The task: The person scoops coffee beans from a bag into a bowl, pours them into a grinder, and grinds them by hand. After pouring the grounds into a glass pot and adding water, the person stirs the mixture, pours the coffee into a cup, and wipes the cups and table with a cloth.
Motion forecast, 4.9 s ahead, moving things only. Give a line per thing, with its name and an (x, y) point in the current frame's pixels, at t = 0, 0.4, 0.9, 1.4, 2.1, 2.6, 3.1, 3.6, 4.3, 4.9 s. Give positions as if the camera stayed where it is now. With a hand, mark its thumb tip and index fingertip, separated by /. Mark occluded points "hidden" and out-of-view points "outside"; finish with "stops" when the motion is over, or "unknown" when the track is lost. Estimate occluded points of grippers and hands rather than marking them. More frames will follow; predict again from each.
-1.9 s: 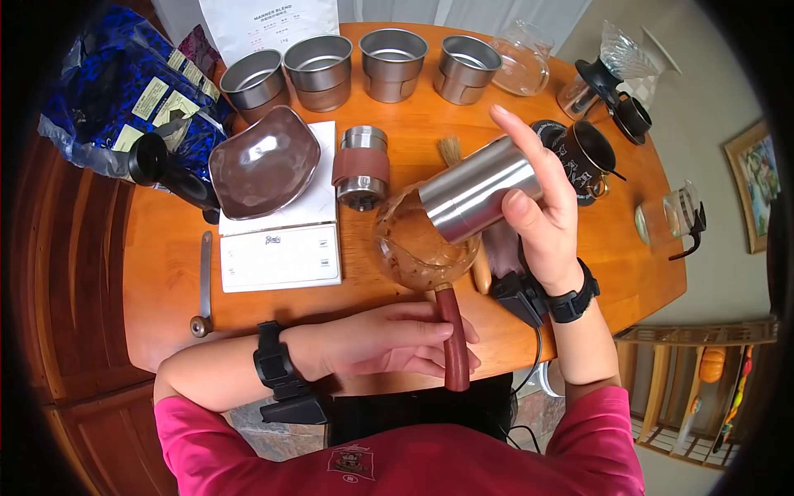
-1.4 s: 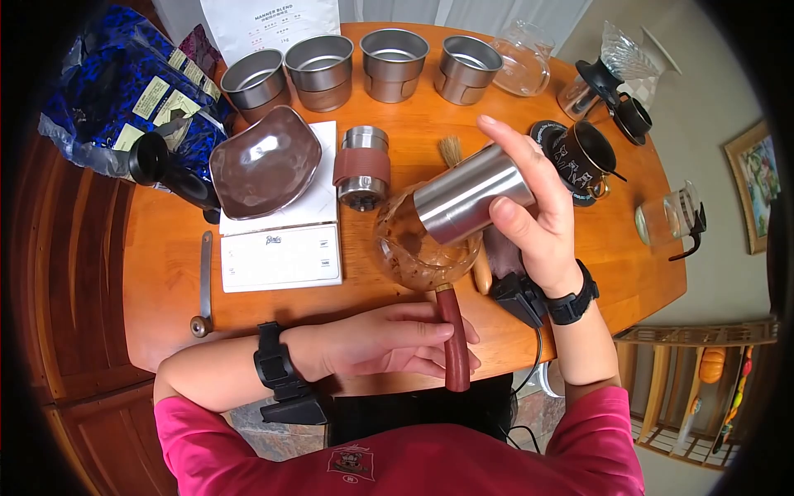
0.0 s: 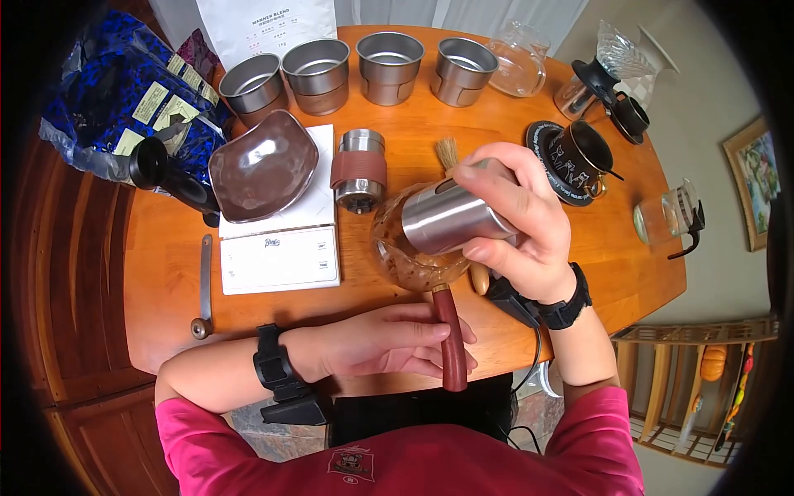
steel grinder catch cup: (457, 212) (458, 213) (464, 218) (478, 218) (471, 220) (450, 201) (460, 191) (461, 192) (474, 190) (467, 188)
right hand: (461, 257)/(455, 179) (457, 258)/(457, 181) (456, 261)/(480, 171) (457, 258)/(500, 178) (451, 267)/(502, 178) (448, 277)/(478, 145) (439, 262)/(483, 146) (442, 262)/(486, 146) (447, 263)/(504, 145) (445, 260)/(500, 142)

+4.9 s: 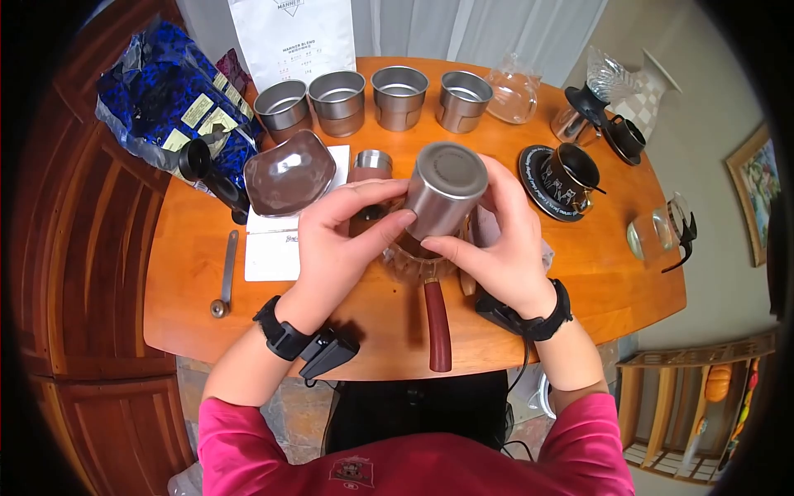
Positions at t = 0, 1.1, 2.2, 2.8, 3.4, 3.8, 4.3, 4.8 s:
steel grinder catch cup: (444, 191) (448, 190) (467, 191) (452, 200) (417, 209) (462, 210) (456, 209) (381, 187)
left hand: (405, 222)/(402, 185) (399, 221)/(397, 184) (402, 219)/(387, 177) (404, 234)/(379, 163) (419, 255)/(399, 183) (387, 221)/(373, 162) (415, 245)/(404, 195) (360, 199)/(340, 134)
right hand: (428, 246)/(468, 155) (432, 242)/(475, 155) (431, 244)/(488, 158) (430, 246)/(478, 170) (424, 256)/(450, 179) (435, 252)/(466, 173) (429, 247)/(463, 180) (424, 266)/(450, 171)

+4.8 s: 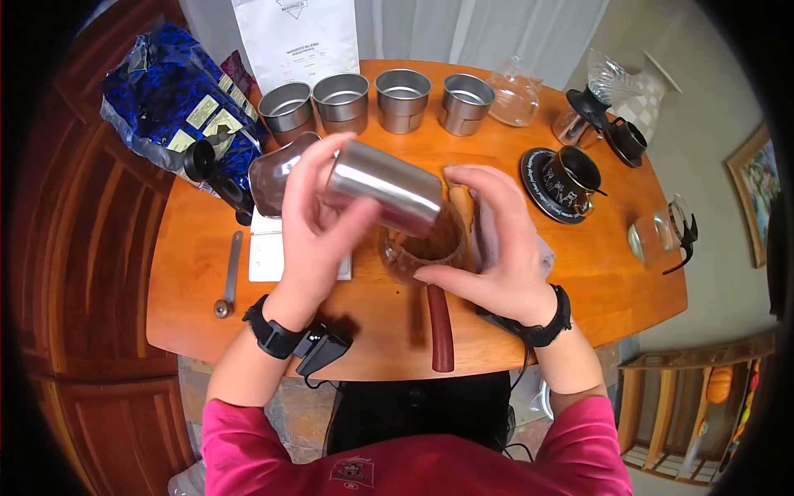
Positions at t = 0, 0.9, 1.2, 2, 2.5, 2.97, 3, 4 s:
steel grinder catch cup: (386, 188) (440, 213) (461, 195) (463, 193) (480, 185) (455, 190) (455, 190) (479, 190)
left hand: (366, 200)/(346, 136) (447, 252)/(443, 154) (377, 178)/(408, 104) (399, 215)/(428, 103) (441, 236)/(429, 146) (445, 243)/(429, 154) (446, 244)/(429, 153) (388, 246)/(390, 126)
right hand: (428, 267)/(454, 173) (433, 255)/(460, 160) (427, 240)/(476, 145) (430, 240)/(477, 155) (448, 221)/(500, 143) (450, 240)/(487, 139) (451, 240)/(488, 136) (436, 243)/(504, 144)

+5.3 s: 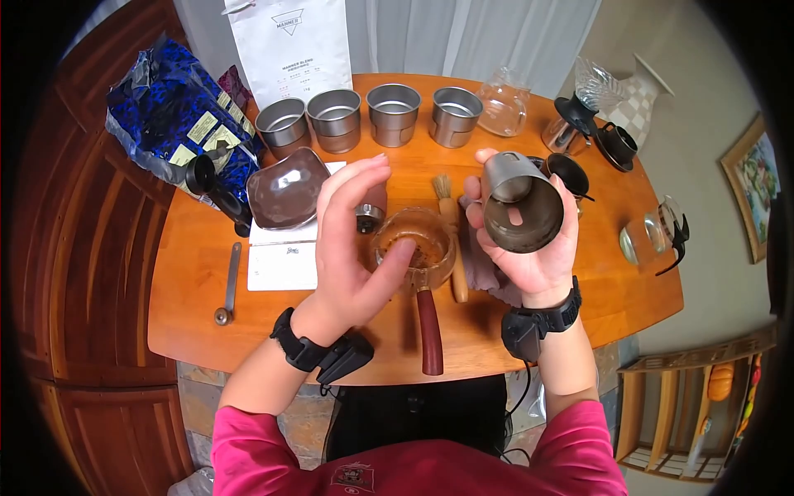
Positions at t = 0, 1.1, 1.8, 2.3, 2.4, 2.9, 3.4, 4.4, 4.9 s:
steel grinder catch cup: (521, 202) (325, 168) (266, 161) (284, 160) (284, 159) (345, 171) (383, 201) (381, 218) (380, 223)
steel grinder body with brown grip: (370, 202) hidden (366, 199) (376, 192) (383, 180) (466, 85) (489, 130) (432, 161) (423, 164)
left hand: (404, 239)/(380, 167) (366, 204)/(312, 145) (295, 173)/(263, 140) (319, 177)/(282, 141) (320, 177)/(282, 140) (369, 202)/(321, 143) (403, 232)/(370, 160) (415, 242)/(383, 174) (414, 246)/(384, 176)
right hand: (559, 171)/(490, 153) (326, 212)/(337, 134) (391, 207)/(343, 187) (397, 203)/(361, 173) (404, 196)/(370, 159) (499, 96)/(464, 49) (513, 139)/(497, 66) (421, 190)/(436, 105) (405, 193)/(427, 115)

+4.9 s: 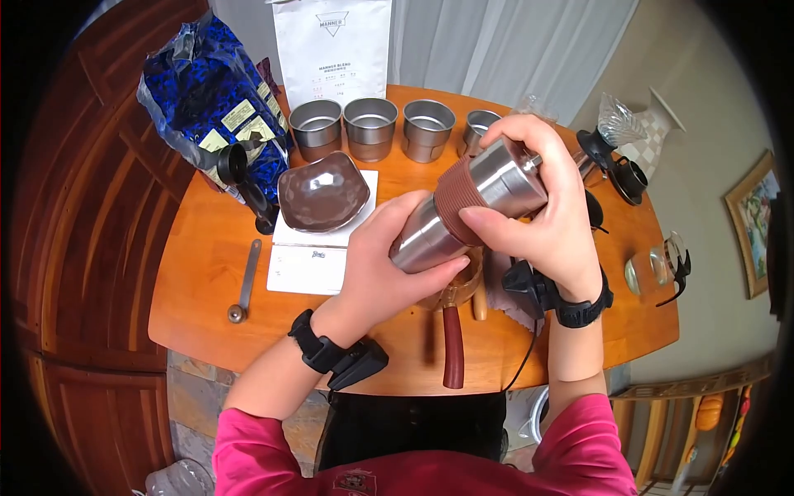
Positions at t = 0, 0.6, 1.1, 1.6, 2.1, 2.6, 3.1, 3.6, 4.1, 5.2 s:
steel grinder catch cup: (426, 238) (423, 245) (414, 247) (422, 239) (418, 228) (445, 251) (441, 269) (439, 314) (231, 259) (222, 264)
steel grinder body with brown grip: (484, 188) (486, 195) (477, 210) (486, 200) (483, 176) (483, 201) (482, 229) (487, 236) (191, 209) (196, 235)
left hand: (455, 263)/(435, 193) (461, 268)/(435, 199) (456, 274)/(436, 196) (461, 277)/(444, 195) (458, 244)/(444, 183) (493, 267)/(473, 187) (495, 272)/(463, 193) (504, 283)/(464, 177) (226, 213)/(166, 182) (215, 244)/(177, 218)
right hand: (467, 214)/(494, 143) (466, 224)/(496, 146) (459, 243)/(491, 154) (539, 199)/(510, 117) (494, 193)/(509, 117) (477, 239)/(503, 130) (488, 273)/(483, 164) (527, 255)/(486, 151) (507, 224)/(497, 160) (508, 240)/(501, 185)

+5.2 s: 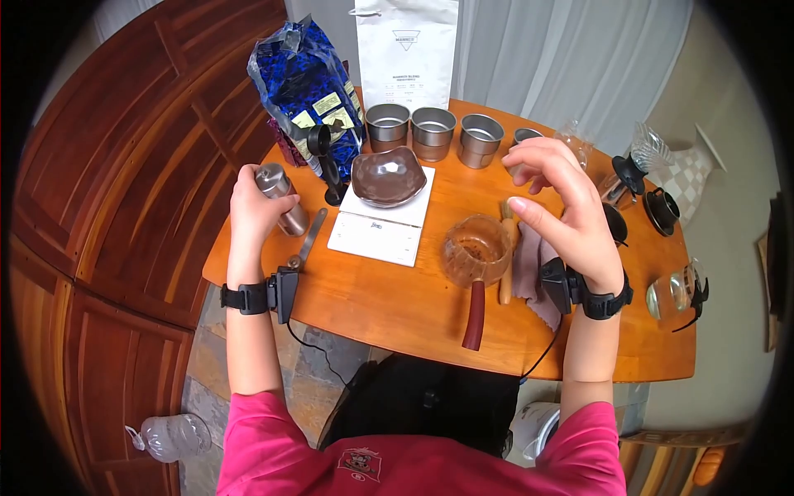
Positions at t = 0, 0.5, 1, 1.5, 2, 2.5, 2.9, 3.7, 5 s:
steel grinder body with brown grip: (277, 190) (272, 205) stops
glass water kettle with black handle: (675, 294) (675, 294) (675, 294) (675, 294) (675, 294) (675, 294) (674, 295) (643, 273) (557, 237)
left hand: (293, 199)/(263, 173) (289, 218)/(259, 186) (388, 189)/(384, 173) (449, 279)/(441, 279) (490, 292)/(495, 302) (486, 292)/(486, 295) (477, 308)/(481, 313) (474, 298)/(485, 315) (468, 313)/(479, 329)
right hand: (519, 204)/(515, 166) (534, 227)/(532, 192) (547, 271)/(545, 261) (480, 320)/(466, 323) (556, 304)/(548, 307) (706, 306)/(698, 311) (703, 303)/(694, 310) (697, 280)/(688, 282) (594, 224)/(601, 245)

